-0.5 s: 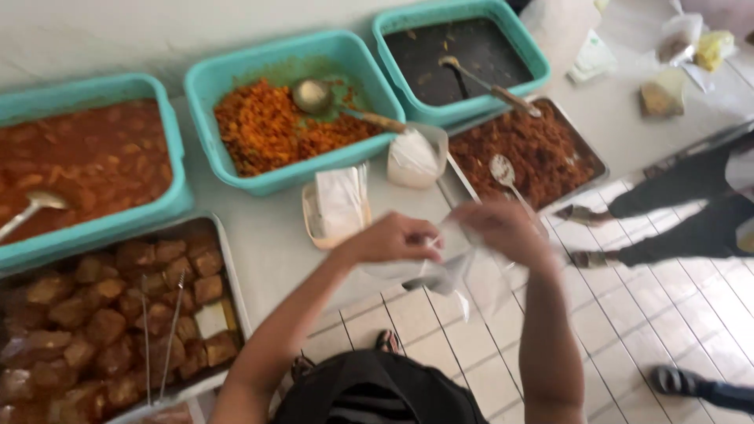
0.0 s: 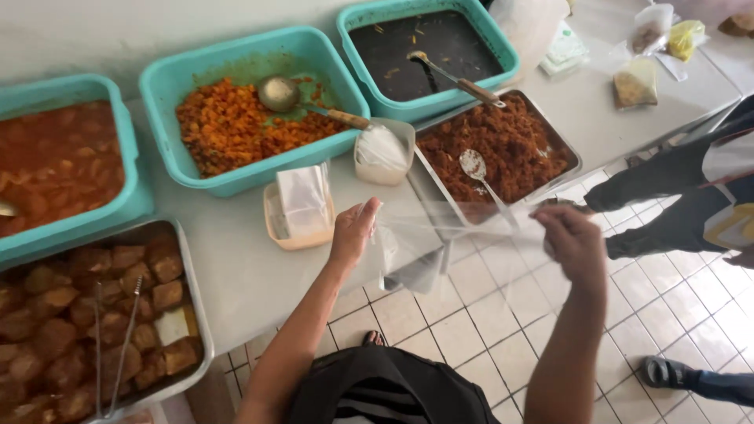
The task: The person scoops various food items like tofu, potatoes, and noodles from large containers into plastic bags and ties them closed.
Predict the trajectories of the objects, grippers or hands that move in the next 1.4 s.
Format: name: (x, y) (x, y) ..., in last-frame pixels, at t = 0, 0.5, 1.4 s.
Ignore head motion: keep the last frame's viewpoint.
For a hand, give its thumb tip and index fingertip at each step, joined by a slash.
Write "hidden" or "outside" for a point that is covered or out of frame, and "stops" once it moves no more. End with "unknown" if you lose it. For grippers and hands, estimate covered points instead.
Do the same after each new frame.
clear plastic bag: (454, 247) (415, 314) (410, 292)
left hand: (373, 206)/(373, 227) (431, 282)/(418, 291) (376, 288)/(379, 279)
right hand: (545, 219)/(536, 218) (419, 301)/(422, 299) (440, 271)/(430, 262)

